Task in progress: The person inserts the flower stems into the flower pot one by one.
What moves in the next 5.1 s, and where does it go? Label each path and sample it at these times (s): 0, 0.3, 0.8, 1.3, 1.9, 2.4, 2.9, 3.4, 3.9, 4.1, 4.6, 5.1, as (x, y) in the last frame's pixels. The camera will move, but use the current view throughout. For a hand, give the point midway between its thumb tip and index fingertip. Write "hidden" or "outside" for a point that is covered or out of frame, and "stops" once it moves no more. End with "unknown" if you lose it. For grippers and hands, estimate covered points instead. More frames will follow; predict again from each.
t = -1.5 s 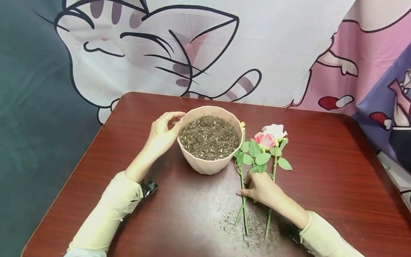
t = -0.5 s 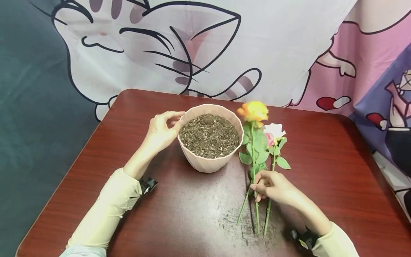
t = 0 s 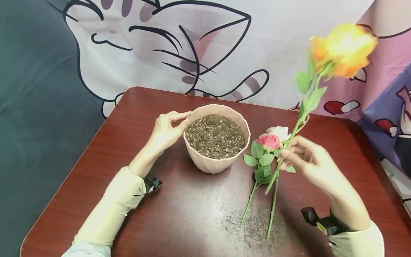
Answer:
yellow-orange rose: (302, 119) (333, 75) (285, 57) (242, 71) (231, 77) (234, 76) stops
right hand: (282, 154) (293, 118) (256, 91) (229, 100) (223, 109) (223, 111) (224, 106) (226, 102) (257, 110) (276, 127) (282, 191) (277, 199)

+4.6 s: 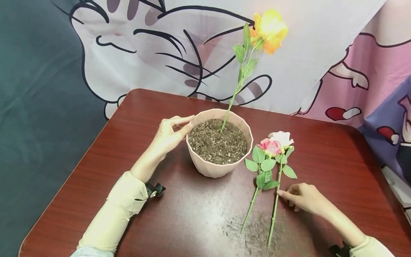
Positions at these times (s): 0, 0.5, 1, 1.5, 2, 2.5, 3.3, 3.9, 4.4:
white rose: (279, 181) (283, 184) (283, 184) (304, 175) (352, 116) (299, 62) (229, 94) (233, 93) (233, 92)
right hand: (283, 197) (278, 204) (279, 205) (293, 193) (318, 146) (264, 103) (220, 125) (217, 125) (230, 121)

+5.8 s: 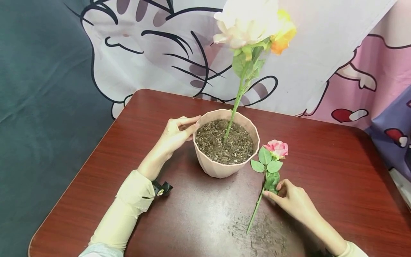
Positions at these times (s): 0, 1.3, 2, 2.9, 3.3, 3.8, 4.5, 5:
pink rose: (265, 184) (269, 181) (324, 134) (269, 102) (254, 106) (248, 105) (248, 104) (258, 106)
right hand: (271, 193) (269, 207) (302, 157) (249, 123) (242, 130) (237, 133) (238, 129) (245, 124)

